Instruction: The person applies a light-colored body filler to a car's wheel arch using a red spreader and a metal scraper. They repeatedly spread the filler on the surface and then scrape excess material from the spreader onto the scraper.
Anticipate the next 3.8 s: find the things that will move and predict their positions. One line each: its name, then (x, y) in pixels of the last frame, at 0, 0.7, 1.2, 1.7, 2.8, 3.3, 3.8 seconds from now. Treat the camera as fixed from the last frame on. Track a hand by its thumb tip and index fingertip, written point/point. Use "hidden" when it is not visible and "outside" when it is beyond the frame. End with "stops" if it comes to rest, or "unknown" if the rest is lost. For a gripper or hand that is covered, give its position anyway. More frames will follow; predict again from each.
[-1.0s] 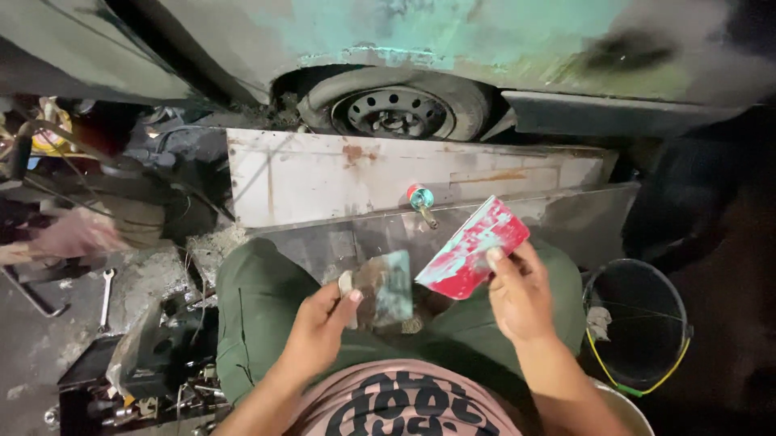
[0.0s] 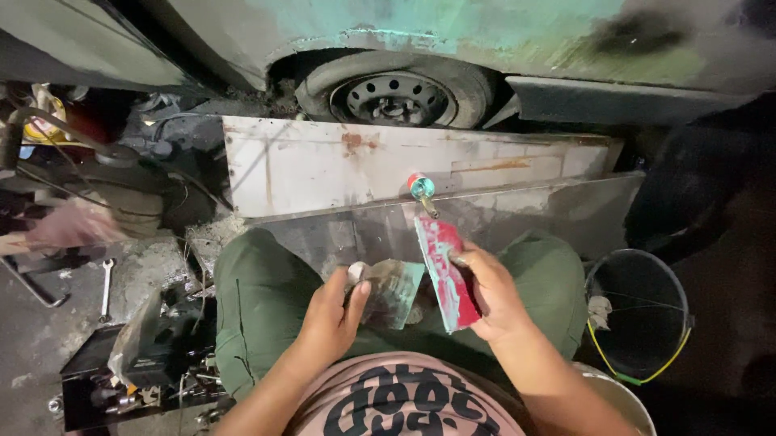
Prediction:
red plastic spreader: (446, 274) (441, 275) (432, 270) (428, 263) (428, 237) (422, 242) (461, 214)
metal scraper: (387, 293) (371, 250) (384, 262) (386, 280) (367, 250) (377, 258) (383, 245)
left hand: (363, 289)/(351, 302) (347, 277)/(343, 265) (373, 294)/(366, 318) (389, 305)/(392, 268) (357, 274)/(354, 290) (380, 281)/(387, 245) (364, 258)/(364, 279)
right hand: (458, 256)/(444, 247) (460, 272)/(456, 256) (449, 265)/(446, 250) (445, 259)/(441, 245) (447, 235)/(444, 222) (441, 239)/(439, 227) (471, 235)/(461, 217)

